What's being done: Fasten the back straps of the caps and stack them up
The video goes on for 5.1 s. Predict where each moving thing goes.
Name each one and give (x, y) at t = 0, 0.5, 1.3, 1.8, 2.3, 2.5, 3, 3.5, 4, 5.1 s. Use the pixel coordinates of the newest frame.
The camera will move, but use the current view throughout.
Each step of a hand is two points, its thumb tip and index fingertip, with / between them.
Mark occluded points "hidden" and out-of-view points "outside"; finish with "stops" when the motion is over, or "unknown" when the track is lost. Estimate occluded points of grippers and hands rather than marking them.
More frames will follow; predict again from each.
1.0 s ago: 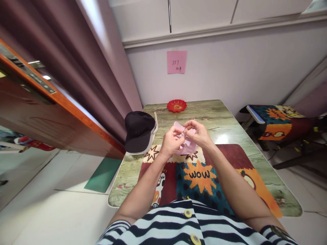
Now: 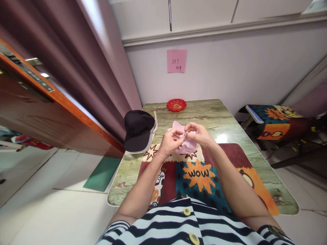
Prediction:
left hand: (188, 139)/(184, 136) (189, 143)/(186, 139) (186, 138)/(182, 135) (185, 138)/(182, 135) (184, 137)/(181, 134) (184, 138)/(180, 134) (183, 140)/(179, 135) (181, 139)/(179, 134) (179, 137)/(174, 129) (177, 135)/(174, 138)
right hand: (185, 135)/(186, 132) (186, 140)/(189, 135) (183, 135)/(184, 135) (184, 133)/(185, 136) (181, 133)/(184, 133) (182, 133)/(184, 134) (183, 134)/(184, 136) (181, 137)/(181, 130) (179, 138)/(177, 132) (177, 139)/(176, 134)

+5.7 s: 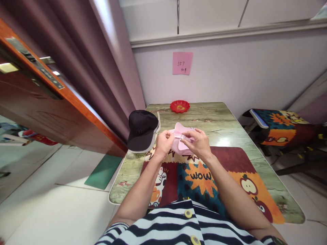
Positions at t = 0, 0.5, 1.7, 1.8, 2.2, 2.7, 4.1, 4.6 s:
left hand: (174, 137)/(173, 138) (181, 137)/(182, 135) (181, 144)/(182, 136) (180, 144)/(182, 136) (180, 143)/(182, 136) (179, 141)/(182, 138) (183, 143)/(182, 141) (179, 141)/(180, 139)
right hand: (181, 140)/(181, 135) (183, 139)/(179, 134) (181, 143)/(183, 139) (184, 143)/(184, 142) stops

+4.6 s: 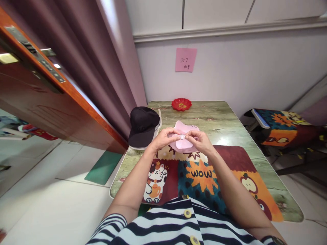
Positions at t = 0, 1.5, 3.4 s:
pink cap: (185, 137) (190, 131) hidden
left hand: (181, 138)/(182, 136) (170, 124)/(171, 120) (182, 152)/(184, 151)
right hand: (185, 136)/(186, 140) (207, 133)/(204, 128) unknown

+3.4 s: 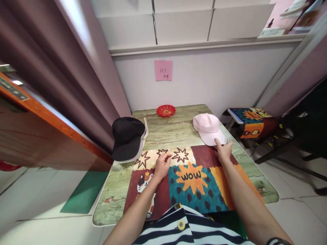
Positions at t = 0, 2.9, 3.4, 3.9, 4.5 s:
black cap: (128, 137) (124, 143) (127, 141) (123, 137) (157, 149)
left hand: (170, 158)/(173, 157) (118, 128)/(109, 126) (124, 127)/(119, 126) (112, 119)/(111, 120) (145, 122)/(142, 125)

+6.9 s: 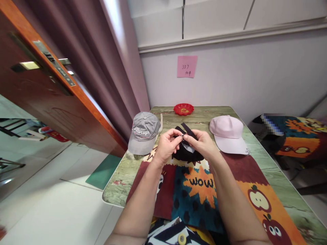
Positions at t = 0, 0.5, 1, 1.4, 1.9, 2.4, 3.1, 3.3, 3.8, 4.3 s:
left hand: (184, 136)/(182, 137) (187, 139)/(184, 133) (183, 136)/(180, 130) (184, 137)/(180, 131) (184, 137)/(180, 131) (183, 136)/(181, 131) (184, 140)/(183, 134) (184, 141)/(184, 134) (185, 137)/(180, 136) (182, 136)/(179, 140)
right hand: (183, 136)/(186, 140) (186, 130)/(187, 137) (190, 132)/(188, 139) (187, 134)/(187, 140) (188, 134)/(187, 140) (187, 134)/(186, 141) (188, 136)/(189, 145) (187, 135)/(189, 145) (186, 136)/(189, 145) (179, 141)/(179, 137)

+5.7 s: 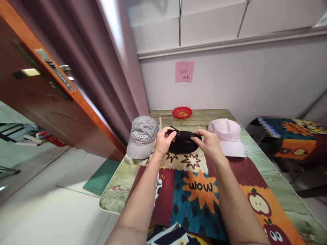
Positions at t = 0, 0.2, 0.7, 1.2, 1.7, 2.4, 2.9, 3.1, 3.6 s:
left hand: (177, 133)/(175, 132) (178, 136)/(176, 135) (181, 139)/(179, 137) (182, 139)/(180, 138) (183, 140)/(181, 139) (185, 142)/(183, 139) (185, 141)/(183, 137) stops
right hand: (193, 136)/(193, 135) (193, 140)/(191, 136) (186, 142)/(184, 136) (184, 141)/(181, 136) (186, 139)/(182, 140) (185, 135)/(186, 139) (188, 132)/(190, 137) (187, 133)/(190, 137) (188, 137)/(191, 139)

